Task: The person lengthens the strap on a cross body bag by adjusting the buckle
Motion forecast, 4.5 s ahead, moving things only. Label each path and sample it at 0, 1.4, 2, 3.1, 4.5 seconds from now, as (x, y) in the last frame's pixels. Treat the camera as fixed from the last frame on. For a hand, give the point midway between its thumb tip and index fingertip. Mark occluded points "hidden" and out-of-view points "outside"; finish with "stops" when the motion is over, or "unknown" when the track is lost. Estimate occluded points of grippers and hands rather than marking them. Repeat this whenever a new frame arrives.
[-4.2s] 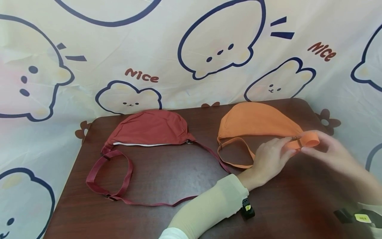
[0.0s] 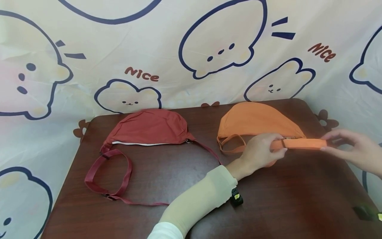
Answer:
left hand: (281, 144) (283, 145) (280, 145) (270, 143) (272, 144)
right hand: (316, 145) (287, 145) (292, 143) (297, 132) (279, 138)

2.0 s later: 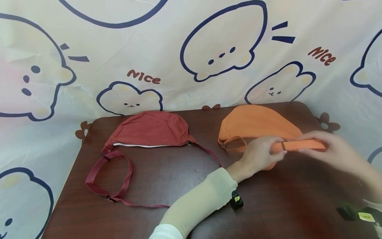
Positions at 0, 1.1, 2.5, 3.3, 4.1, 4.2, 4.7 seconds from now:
left hand: (281, 147) (271, 145) (273, 147) (272, 147) (269, 144) (267, 143) (262, 141)
right hand: (293, 146) (297, 134) (279, 140) (288, 146) (298, 144) (301, 145) (315, 147)

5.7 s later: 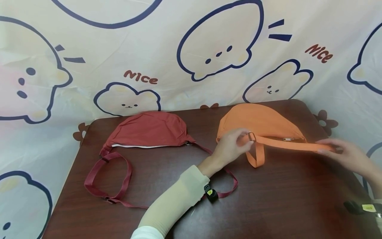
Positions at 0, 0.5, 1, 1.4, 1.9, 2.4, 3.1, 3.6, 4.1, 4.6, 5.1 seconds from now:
left hand: (248, 137) (255, 142) (259, 141) (259, 142) (260, 142) (251, 140) (250, 139) (252, 139) (247, 140) stops
right hand: (312, 148) (302, 144) (274, 140) (262, 141) (261, 142) (263, 139) (262, 139) (257, 140) (257, 139) (258, 139) (253, 142)

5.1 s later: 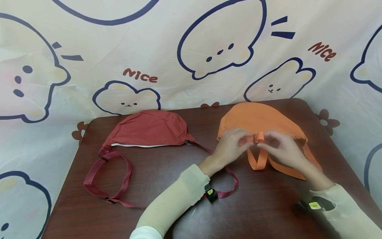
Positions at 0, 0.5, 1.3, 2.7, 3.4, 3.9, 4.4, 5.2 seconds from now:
left hand: (250, 140) (239, 142) (237, 137) (244, 137) (246, 140) (240, 139) (242, 138) (243, 138)

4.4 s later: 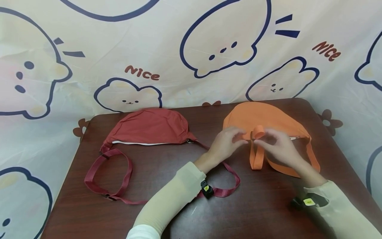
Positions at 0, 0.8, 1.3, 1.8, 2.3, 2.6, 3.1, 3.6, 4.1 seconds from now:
right hand: (251, 140) (250, 140) (249, 141) (248, 142) (249, 140) (252, 141) (263, 143) (283, 148) (283, 149)

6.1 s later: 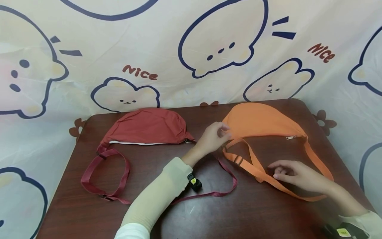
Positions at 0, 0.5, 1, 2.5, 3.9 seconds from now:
left hand: (227, 133) (219, 129) (220, 132) (215, 123) (221, 128)
right hand: (267, 172) (264, 179) (253, 190) (273, 216) (266, 196)

